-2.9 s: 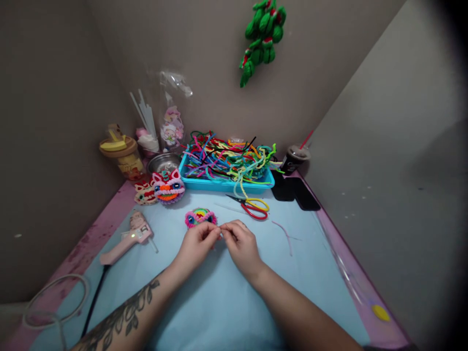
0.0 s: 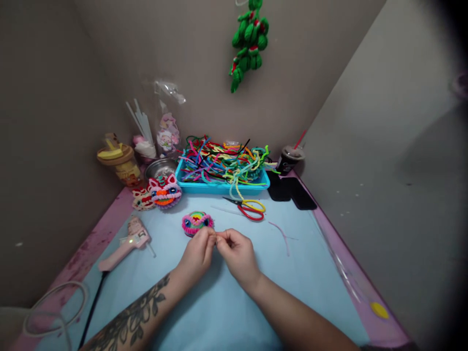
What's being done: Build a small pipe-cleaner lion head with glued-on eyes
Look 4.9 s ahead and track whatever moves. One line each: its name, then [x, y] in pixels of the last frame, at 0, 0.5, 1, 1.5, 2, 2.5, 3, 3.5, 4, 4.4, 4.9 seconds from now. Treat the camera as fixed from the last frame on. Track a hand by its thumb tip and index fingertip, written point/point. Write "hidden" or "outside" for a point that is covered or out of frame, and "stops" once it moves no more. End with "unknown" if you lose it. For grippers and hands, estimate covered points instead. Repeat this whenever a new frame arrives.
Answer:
left hand: [214, 237]/[215, 243] [215, 237]/[216, 246] [214, 231]/[214, 242] [214, 234]/[213, 245] [213, 233]/[211, 247] [214, 231]/[213, 243] [214, 228]/[214, 229] [213, 235]/[217, 236] [218, 228]/[217, 236] [217, 227]/[213, 234] [212, 235]/[218, 237]
right hand: [218, 239]/[215, 245] [219, 240]/[216, 246] [218, 236]/[216, 240] [217, 238]/[217, 244] [217, 238]/[217, 245] [220, 235]/[215, 240] [220, 232]/[218, 236] [218, 235]/[220, 240] stops

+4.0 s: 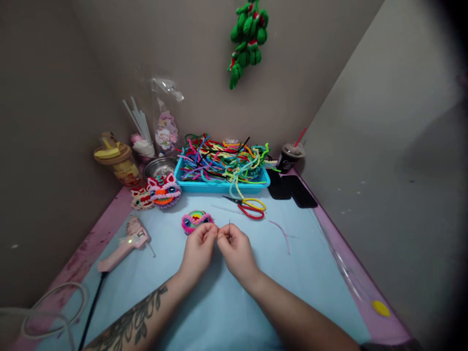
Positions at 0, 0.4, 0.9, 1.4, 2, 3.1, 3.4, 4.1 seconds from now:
left hand: [218, 228]/[217, 235] [217, 226]/[213, 234] [212, 235]/[219, 236] [221, 227]/[215, 238] [218, 234]/[213, 236] [215, 230]/[211, 237] [212, 230]/[210, 235] [218, 229]/[212, 241]
right hand: [219, 235]/[219, 239] [219, 236]/[219, 241] [217, 236]/[219, 240] [220, 237]/[221, 243] [222, 237]/[219, 241] [230, 229]/[231, 236] [234, 230]/[234, 240] [221, 234]/[217, 238]

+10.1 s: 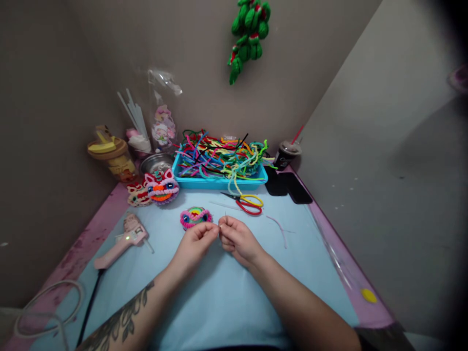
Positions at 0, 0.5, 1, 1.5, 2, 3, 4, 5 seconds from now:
left hand: [221, 228]/[218, 235] [220, 229]/[218, 239] [220, 231]/[217, 238] [209, 221]/[211, 223] [213, 227]/[214, 229] [216, 229]/[217, 218] [204, 218]/[205, 219] [200, 215]/[201, 216]
right hand: [220, 225]/[223, 228] [219, 228]/[222, 232] [224, 230]/[222, 235] [221, 230]/[211, 229] [218, 236]/[207, 236] [218, 234]/[209, 236] [220, 231]/[213, 231] [219, 225]/[215, 225]

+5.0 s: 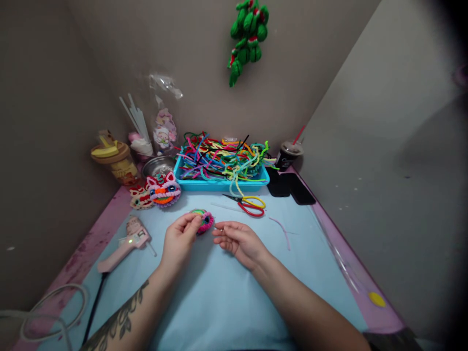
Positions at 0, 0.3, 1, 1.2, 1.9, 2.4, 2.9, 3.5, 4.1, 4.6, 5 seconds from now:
pink hot glue gun: [129, 243] [129, 243] [129, 243] [129, 243] [129, 243] [129, 243] [129, 243] [129, 243] [124, 249] [128, 244] [121, 247]
thin wire with small beads: [216, 228] [216, 231] [214, 234] [214, 234] [212, 240] [212, 240] [214, 234] [224, 220] [207, 227] [205, 232] [211, 223]
pink and rainbow pipe-cleaner lion head: [199, 220] [199, 220] [199, 220] [199, 220] [199, 220] [199, 220] [199, 220] [199, 220] [188, 236] [187, 230] [188, 224]
left hand: [202, 217]/[203, 218] [203, 218]/[204, 219] [212, 224]/[211, 227] [190, 211]/[197, 216] [183, 210]/[204, 207] [183, 211]/[206, 208] [198, 217]/[205, 209] [170, 224]/[167, 222] [131, 252]/[122, 236] [131, 251]/[123, 245] [128, 257]/[120, 247]
right hand: [221, 228]/[217, 227] [221, 229]/[220, 229] [214, 236]/[215, 241] [217, 236]/[215, 238] [215, 244]/[214, 250] [216, 244]/[214, 250] [216, 239]/[214, 242] [227, 223]/[225, 227] [209, 229]/[210, 233] [207, 234]/[209, 237] [214, 228]/[213, 231]

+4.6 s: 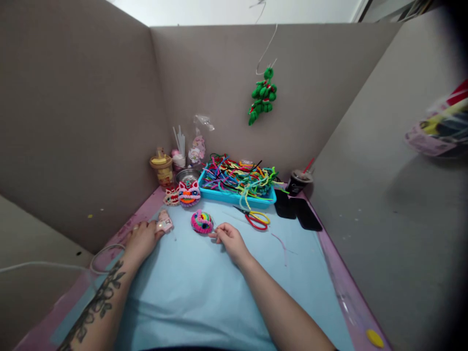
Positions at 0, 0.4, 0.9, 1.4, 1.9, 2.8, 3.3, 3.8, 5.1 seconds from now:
pink hot glue gun: [161, 225] [158, 224] [200, 255] [201, 251] stops
thin wire with small beads: [216, 227] [221, 222] stops
left hand: [162, 231]/[156, 227] [160, 234]/[155, 226] [196, 268]/[196, 253] [198, 264]/[195, 251] [200, 263]/[195, 252] [201, 262]/[195, 254] [201, 263]/[195, 255] [202, 262]/[195, 256] [200, 260]/[198, 254]
right hand: [217, 228]/[218, 233] [223, 226]/[222, 230] stops

